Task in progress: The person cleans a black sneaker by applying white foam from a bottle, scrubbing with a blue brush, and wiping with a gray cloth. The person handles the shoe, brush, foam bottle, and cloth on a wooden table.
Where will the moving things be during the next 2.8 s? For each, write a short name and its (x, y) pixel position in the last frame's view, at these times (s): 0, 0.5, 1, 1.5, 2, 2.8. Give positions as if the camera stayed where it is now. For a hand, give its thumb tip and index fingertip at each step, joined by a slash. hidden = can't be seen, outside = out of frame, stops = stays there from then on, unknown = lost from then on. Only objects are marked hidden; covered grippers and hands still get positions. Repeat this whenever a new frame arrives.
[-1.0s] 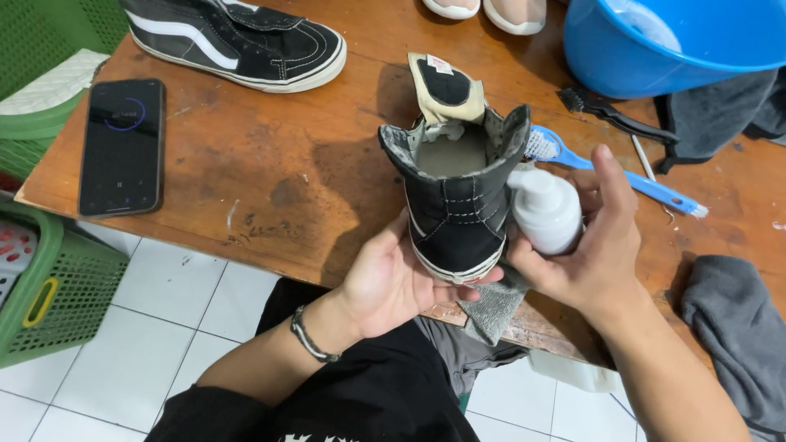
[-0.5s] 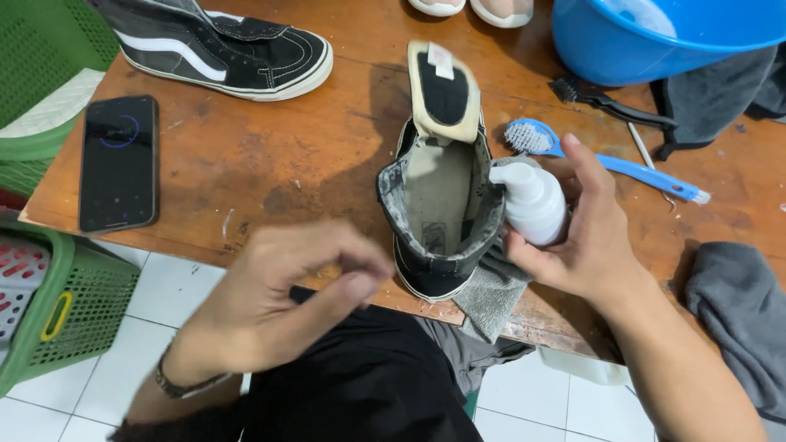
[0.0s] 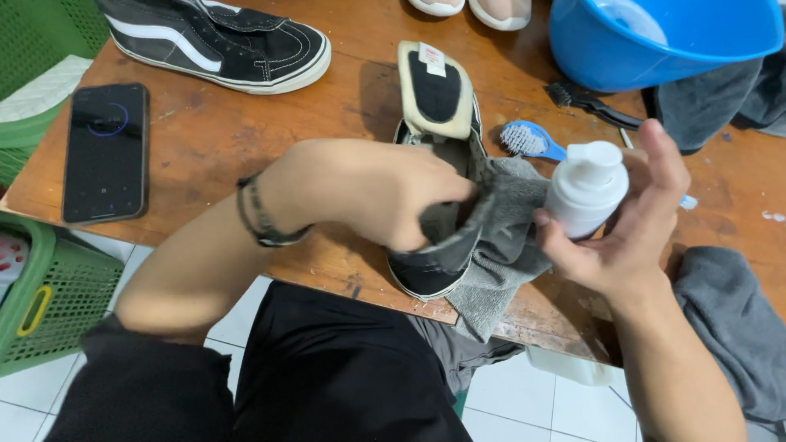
black high-top sneaker: (440, 190) (407, 183) (415, 176) (433, 203) stops
white foam pump bottle: (585, 193) (530, 186) (659, 135) (513, 231) (521, 227) (497, 237)
light gray cloth: (506, 243) (506, 243) (551, 221) (535, 203) stops
left hand: (434, 234)/(427, 229) (412, 208)/(429, 191) (409, 212)/(423, 136) (393, 251)/(425, 232) (410, 222)/(409, 221) (418, 251)/(445, 223)
right hand: (548, 208)/(654, 132) (524, 224)/(531, 167) (617, 156)/(720, 80) (484, 242)/(497, 215) (488, 236)/(499, 219) (493, 244)/(470, 229)

